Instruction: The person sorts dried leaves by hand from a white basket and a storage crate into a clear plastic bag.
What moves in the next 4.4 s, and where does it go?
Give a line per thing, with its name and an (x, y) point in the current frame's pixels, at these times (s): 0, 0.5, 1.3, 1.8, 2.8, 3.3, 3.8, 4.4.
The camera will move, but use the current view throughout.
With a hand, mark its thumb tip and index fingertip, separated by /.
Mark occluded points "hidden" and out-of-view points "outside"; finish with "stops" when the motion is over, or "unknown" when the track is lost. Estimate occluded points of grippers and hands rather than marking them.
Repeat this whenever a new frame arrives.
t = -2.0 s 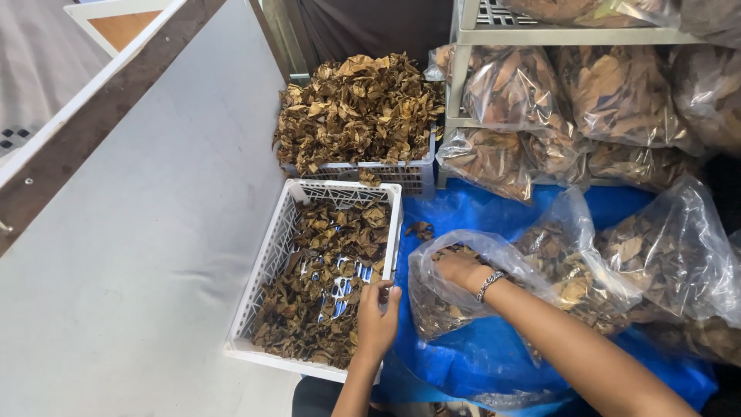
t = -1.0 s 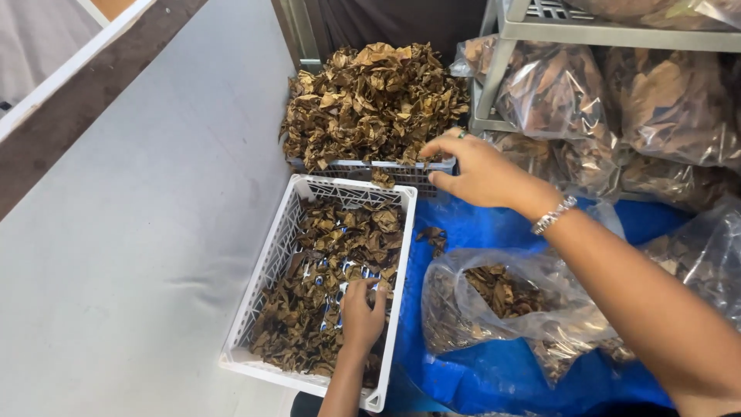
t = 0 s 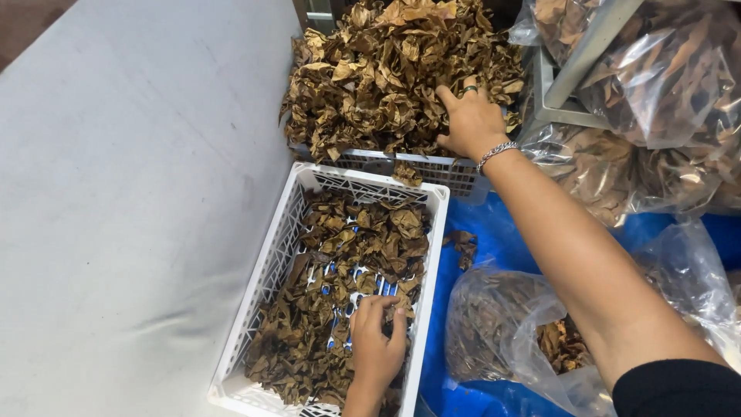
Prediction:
handful of dried leaves: (465, 97) (461, 98) (462, 73) (519, 78) (589, 346) (529, 327) (548, 364) (564, 387)
left hand: (399, 310)/(399, 303) (396, 310)/(396, 303) (396, 308)/(397, 301) (392, 307)/(391, 299) (551, 375)/(543, 363) (551, 386)/(557, 380) (533, 378)/(538, 372) (528, 379)/(534, 374)
right hand: (435, 141)/(441, 92) (452, 138)/(444, 120) (454, 89)/(464, 50) (527, 96)/(516, 80) (587, 377)/(581, 321) (525, 338)/(530, 356) (551, 391)/(512, 357) (566, 392)/(532, 355)

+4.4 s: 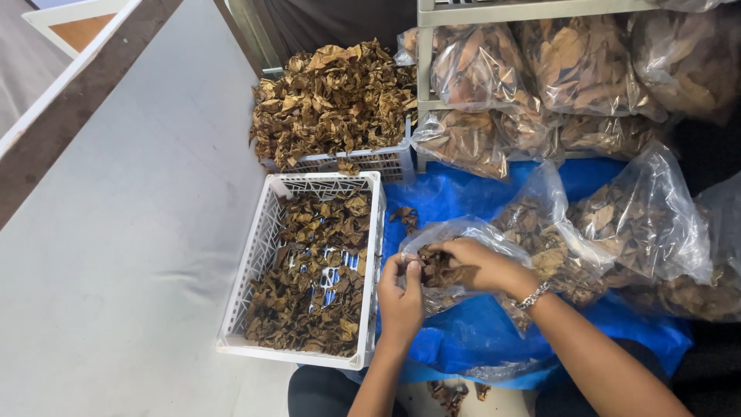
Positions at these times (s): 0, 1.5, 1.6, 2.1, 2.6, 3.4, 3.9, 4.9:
clear plastic bag of dried leaves: (449, 266) (449, 272) (448, 272) (450, 272) (451, 276) (459, 279) (450, 282) (440, 273)
left hand: (412, 262)/(419, 261) (440, 263)/(409, 254) (427, 261)/(410, 257) (429, 262)/(427, 244) (413, 265)/(422, 246) (435, 276)/(412, 256) (434, 310)/(435, 313) (383, 216)/(391, 222)
right hand: (440, 267)/(424, 255) (426, 293)/(432, 286) (428, 297)/(433, 289) (430, 293)/(432, 285) (423, 290)/(425, 284) (438, 289)/(433, 280) (472, 277)/(470, 268) (543, 241)/(533, 228)

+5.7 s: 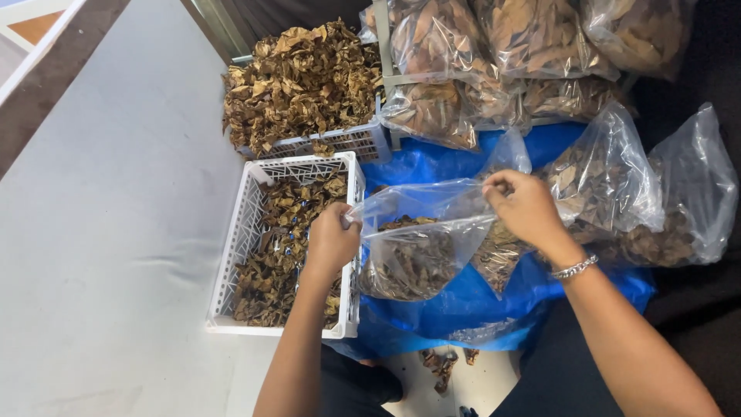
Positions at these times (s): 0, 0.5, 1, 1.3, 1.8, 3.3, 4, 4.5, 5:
clear plastic bag of dried leaves: (415, 246) (420, 245) (424, 256) (424, 257) (427, 261) (419, 249) (424, 261) (423, 267) (424, 268)
left hand: (360, 224)/(353, 213) (346, 209)/(349, 205) (372, 221)/(366, 226) (356, 234)/(357, 228) (353, 244)/(376, 246) (342, 206)/(343, 207) (343, 235)/(347, 240) (372, 254)/(343, 259) (356, 246)/(365, 240)
right hand: (486, 194)/(484, 189) (504, 194)/(494, 182) (500, 224)/(483, 218) (512, 223)/(511, 207) (522, 213)/(503, 217) (517, 194)/(515, 188) (515, 210)/(511, 209) (503, 227)/(497, 214) (501, 234)/(496, 228)

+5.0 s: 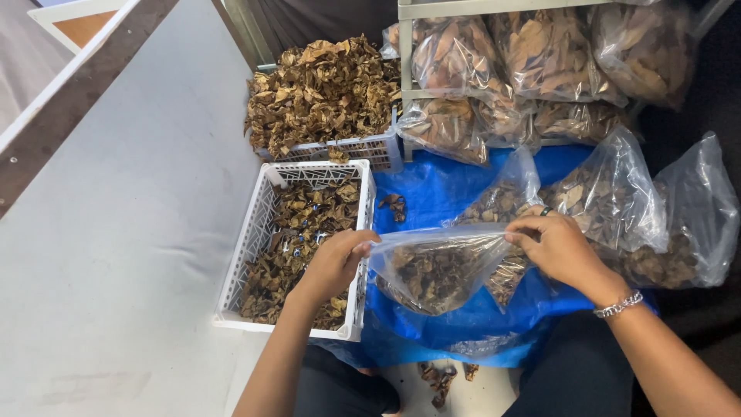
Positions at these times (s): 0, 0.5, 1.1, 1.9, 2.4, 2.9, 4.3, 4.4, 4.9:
left hand: (371, 245)/(379, 240) (375, 254)/(375, 251) (369, 241)/(385, 245) (385, 244)/(382, 243) (398, 234)/(403, 233) (402, 251)/(400, 245) (409, 248)/(396, 245) (410, 246)/(398, 248) (415, 243)/(403, 249)
right hand: (511, 242)/(507, 236) (517, 243)/(504, 238) (500, 256)/(497, 232) (504, 239)/(494, 235) (499, 237)/(489, 235) (490, 246)/(489, 232) (484, 233)/(473, 232) (481, 231)/(470, 232) (441, 250)/(468, 247)

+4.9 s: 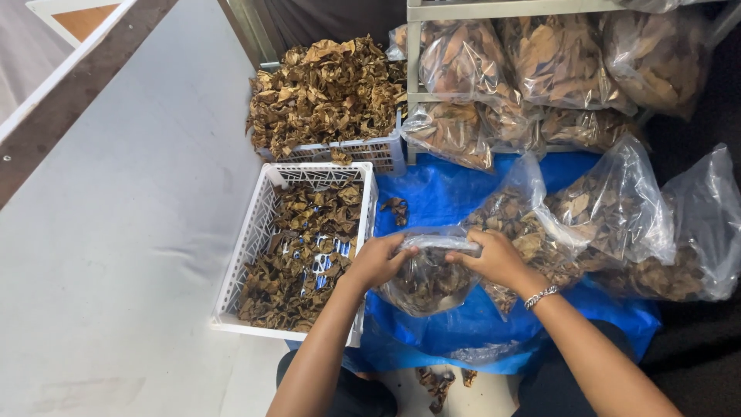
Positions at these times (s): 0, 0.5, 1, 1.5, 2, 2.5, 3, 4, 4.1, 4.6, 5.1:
left hand: (419, 250)/(406, 254) (424, 256)/(409, 262) (422, 258)/(413, 258) (426, 261)/(417, 262) (424, 265)/(420, 256) (424, 266)/(421, 259) (422, 266)/(420, 263) (420, 270)/(417, 269) (421, 270)/(417, 269) (419, 277)/(416, 276) (414, 267)/(407, 262)
right hand: (445, 257)/(472, 254) (442, 261)/(466, 263) (438, 265)/(461, 270) (437, 268)/(448, 268) (435, 271)/(438, 265) (432, 275)/(437, 268) (431, 273)/(438, 271) (426, 280)/(438, 276) (427, 280)/(436, 275) (428, 282)/(435, 278) (444, 273)/(453, 276)

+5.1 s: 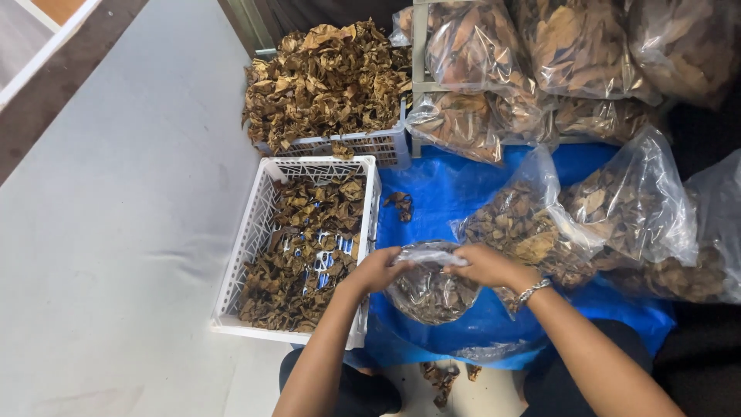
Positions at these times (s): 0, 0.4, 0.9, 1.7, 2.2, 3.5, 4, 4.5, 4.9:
clear plastic bag of dried leaves: (432, 284) (426, 278) (424, 263) (424, 267) (429, 266) (421, 273) (430, 267) (423, 282) (421, 291)
left hand: (419, 268)/(412, 263) (407, 253)/(405, 239) (394, 224)/(393, 229) (407, 246)/(405, 241) (400, 240)/(402, 239) (411, 250)/(404, 234) (409, 241)/(409, 242) (431, 239)/(409, 248) (440, 279)/(420, 261)
right hand: (451, 275)/(460, 277) (467, 255)/(468, 249) (473, 225)/(463, 228) (467, 246)/(459, 240) (475, 234)/(456, 226) (460, 243)/(449, 233) (453, 230)/(443, 230) (433, 260)/(446, 254) (443, 264)/(443, 272)

